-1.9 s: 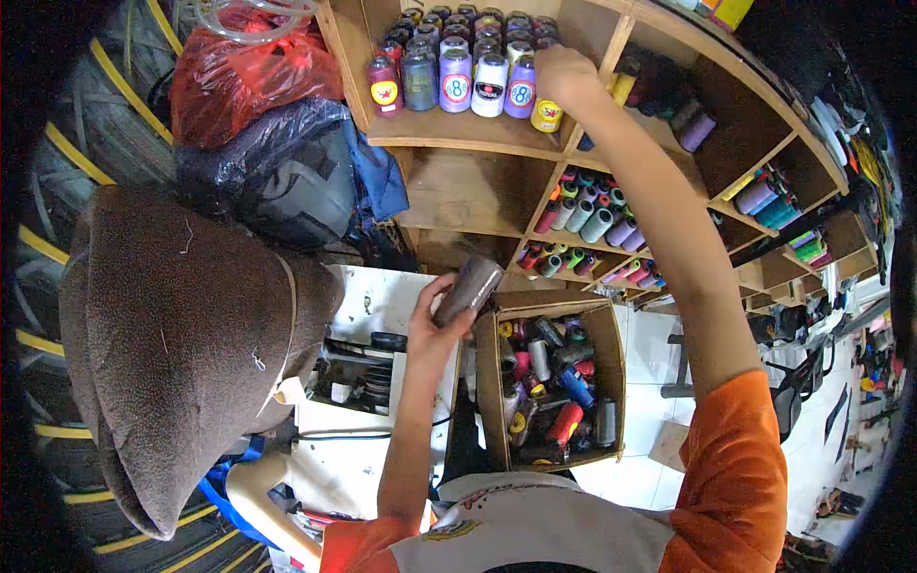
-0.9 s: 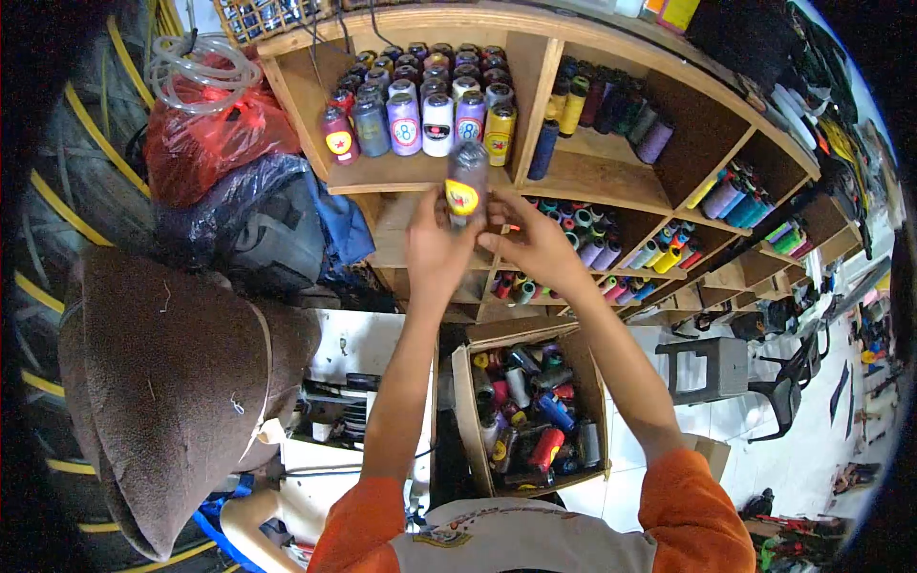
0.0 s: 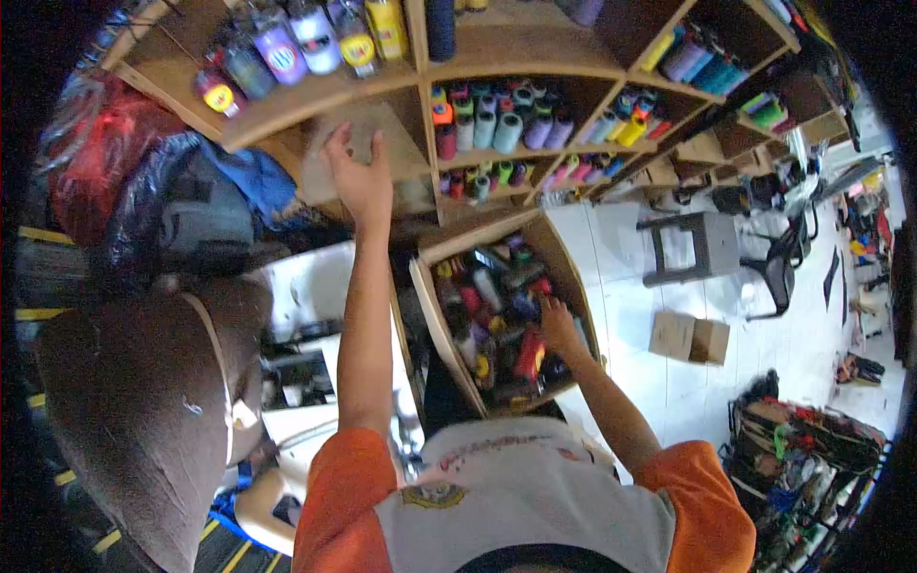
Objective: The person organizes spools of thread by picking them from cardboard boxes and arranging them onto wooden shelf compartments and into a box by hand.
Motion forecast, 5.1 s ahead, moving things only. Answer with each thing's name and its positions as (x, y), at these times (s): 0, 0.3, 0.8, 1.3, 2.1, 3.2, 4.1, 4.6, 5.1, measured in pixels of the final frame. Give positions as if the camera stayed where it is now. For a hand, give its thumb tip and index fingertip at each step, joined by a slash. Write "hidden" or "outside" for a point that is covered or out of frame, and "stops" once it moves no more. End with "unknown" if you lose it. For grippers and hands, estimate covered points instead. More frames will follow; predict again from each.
blue thread spool: (524, 305) (520, 301) (435, 288) (306, 64) (308, 62) (315, 60) stops
dark gray thread spool with white label: hidden hidden hidden hidden hidden (362, 177) (277, 70) stops
red thread spool with yellow label: (530, 352) (530, 352) (530, 352) (530, 352) (530, 352) (530, 352) (530, 352) (541, 334) (530, 301)
left hand: (386, 137)/(353, 127) (488, 310)/(477, 286) (451, 291)/(420, 262) (328, 59)/(282, 58) (334, 79)/(288, 76) (365, 224)/(327, 168) (303, 85)/(265, 97) (491, 313)/(487, 297) (481, 320)/(456, 280)
right hand: (532, 326)/(543, 296) (519, 317)/(531, 295) (521, 286)/(516, 272) (525, 282)/(527, 267) (522, 298)/(530, 274) (403, 198)/(369, 104) (506, 376)/(494, 335) (529, 365)/(527, 350) (577, 271)/(556, 268)

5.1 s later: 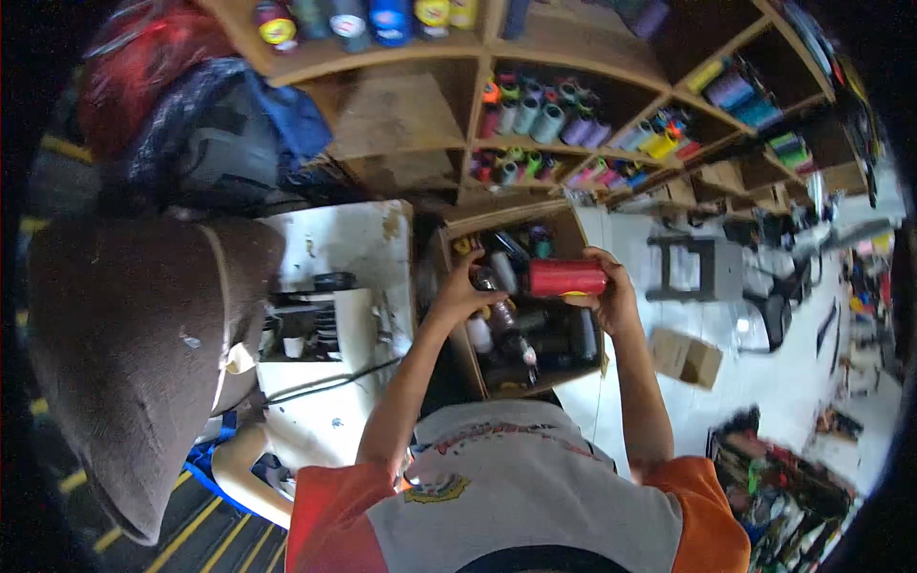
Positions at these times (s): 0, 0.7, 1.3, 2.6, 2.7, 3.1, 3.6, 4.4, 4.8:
brown thread spool with yellow label: (489, 284) (298, 26) (309, 25) (311, 27) (311, 27) (311, 27) (311, 27) hidden hidden
red thread spool with yellow label: (565, 278) (451, 255) (455, 252) (277, 65) (254, 60) (268, 48) (278, 44) (277, 54) (277, 54)
left hand: (502, 296)/(482, 254) (321, 13)/(274, 5) (325, 43)/(286, 35) (261, 115)/(256, 105) (265, 92)/(238, 79) (278, 61)/(252, 55) (282, 64)/(261, 50) (529, 344)/(517, 312) (574, 368)/(570, 325)
right hand: (608, 260)/(587, 253) (491, 253)/(492, 226) (488, 254)/(491, 226) (275, 69)/(280, 17) (247, 71)/(251, 25) (313, 76)/(323, 29) (523, 253)/(531, 232) (576, 344)/(574, 321) (586, 342)/(590, 300)

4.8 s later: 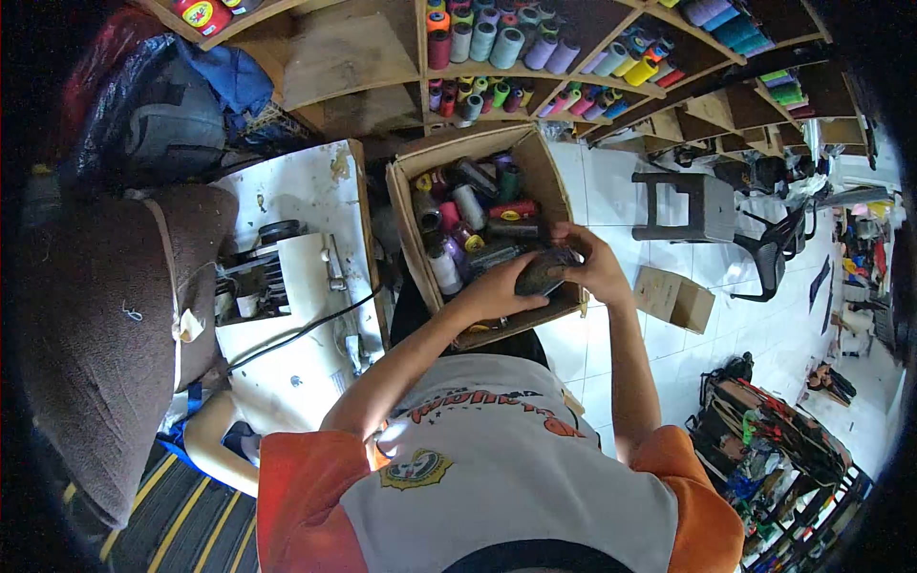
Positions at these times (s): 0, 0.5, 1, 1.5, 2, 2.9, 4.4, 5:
dark gray-green thread spool: (545, 272) (427, 215) (357, 39) outside stops
brown thread spool with yellow label: hidden hidden (489, 215) (473, 203) (486, 121) (345, 10) hidden outside
red thread spool with yellow label: (513, 211) (513, 211) (513, 211) (513, 211) (513, 211) (513, 211) (502, 212) (354, 34)
brown thread spool with yellow label: hidden hidden hidden hidden hidden hidden (514, 192) (470, 171)
left hand: (543, 306)/(537, 257) (442, 231)/(423, 201) (366, 42)/(349, 30) outside outside (362, 15)/(338, 14) (485, 220)/(467, 199) (365, 39)/(353, 39)
right hand: (555, 275)/(558, 228) (522, 287)/(531, 263) (498, 232)/(504, 204) (478, 212)/(486, 198) (487, 134)/(515, 109) (474, 162)/(455, 155) (542, 214)/(512, 193) (502, 174)/(479, 179)

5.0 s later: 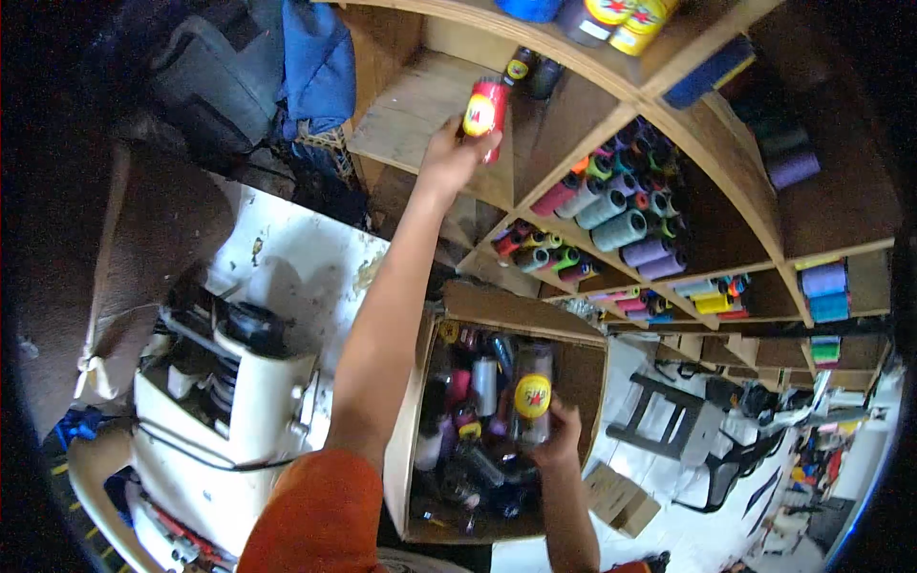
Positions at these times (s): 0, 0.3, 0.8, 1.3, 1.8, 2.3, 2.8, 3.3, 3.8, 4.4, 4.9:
red thread spool with yellow label: (484, 115) (495, 53) stops
brown thread spool with yellow label: (533, 393) (507, 410) (524, 396) (591, 248) (533, 113) (468, 43) stops
gray thread spool with white label: hidden hidden hidden hidden hidden hidden hidden hidden (523, 418) (428, 158) (430, 33)
black thread spool with yellow label: hidden hidden hidden hidden hidden hidden hidden (530, 400) (570, 453) (508, 431) (513, 377)
silver-gray thread spool: (484, 387) (484, 387) (484, 387) (484, 387) (484, 387) (497, 404) (511, 424) (527, 446) (564, 499) (515, 479) (525, 452)
left hand: (501, 134)/(482, 121) (495, 70)/(483, 53) (493, 74)/(483, 56) (507, 97)/(503, 99) (538, 164)/(518, 113) (469, 60)/(454, 40) (454, 79)/(445, 67) (474, 380)/(471, 358) (496, 420)/(494, 377) (456, 160)/(447, 166) (441, 48)/(425, 41)
right hand: (557, 400)/(524, 382) (530, 417)/(506, 406) (552, 394)/(522, 388) (631, 252)/(574, 226) (617, 187)/(588, 166) (484, 412)/(514, 375) (465, 382)/(519, 346) (521, 442)/(539, 406) (572, 503)/(556, 472) (523, 475)/(502, 450) (530, 447)/(517, 435)

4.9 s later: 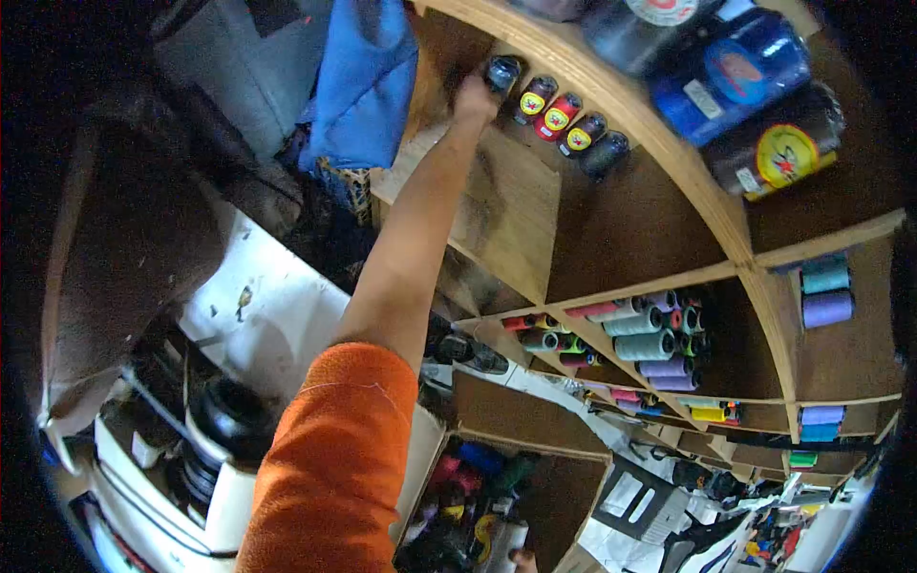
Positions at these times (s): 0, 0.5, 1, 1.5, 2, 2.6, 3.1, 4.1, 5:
black thread spool with yellow label: (525, 513) (551, 457) (580, 376) (548, 334) (520, 167) (501, 90) (497, 91) (477, 85) (477, 85)
silver-gray thread spool: (506, 547) (543, 516) (620, 434) (575, 408) (591, 369) (570, 418) (563, 420) (597, 403) (506, 135)
left hand: (504, 95)/(487, 81) (500, 105)/(490, 88) (557, 293)/(550, 276) (537, 371)/(512, 290) (496, 348)/(495, 310) (506, 105)/(481, 86) (495, 123)/(477, 113) (501, 138)/(486, 142) (459, 314)/(455, 295)
right hand: (513, 546)/(498, 528) (532, 501)/(512, 485) (642, 436)/(587, 377) (594, 381)/(552, 352) (546, 339)/(548, 317) (561, 414)/(559, 385) (561, 430)/(561, 403) (609, 397)/(582, 373) (494, 151)/(521, 133)

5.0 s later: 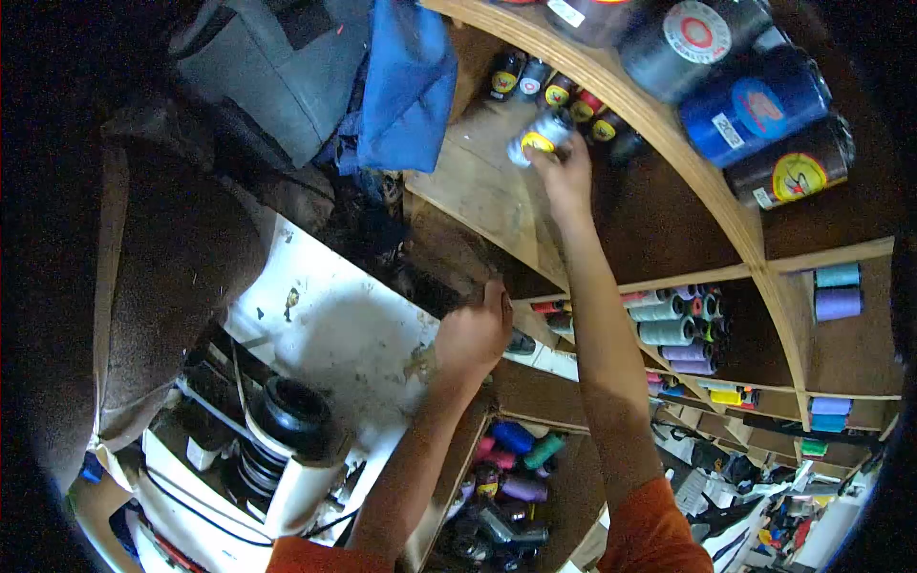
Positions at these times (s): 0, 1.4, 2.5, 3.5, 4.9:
silver-gray thread spool: (542, 138) hidden hidden (518, 87) (518, 87)
maroon thread spool with yellow label: hidden (485, 474) (514, 104) (488, 84) (488, 84)
pale lavender thread spool: hidden hidden (429, 256) (432, 253) (558, 112)
left hand: (500, 305)/(496, 288) (477, 516)/(480, 496) (449, 272)/(408, 255) (463, 274)/(415, 249) (463, 281)/(432, 242)
right hand: (527, 148)/(552, 130) (470, 487)/(483, 461) (503, 93)/(531, 75) (486, 278)/(455, 232) (542, 124)/(566, 114)

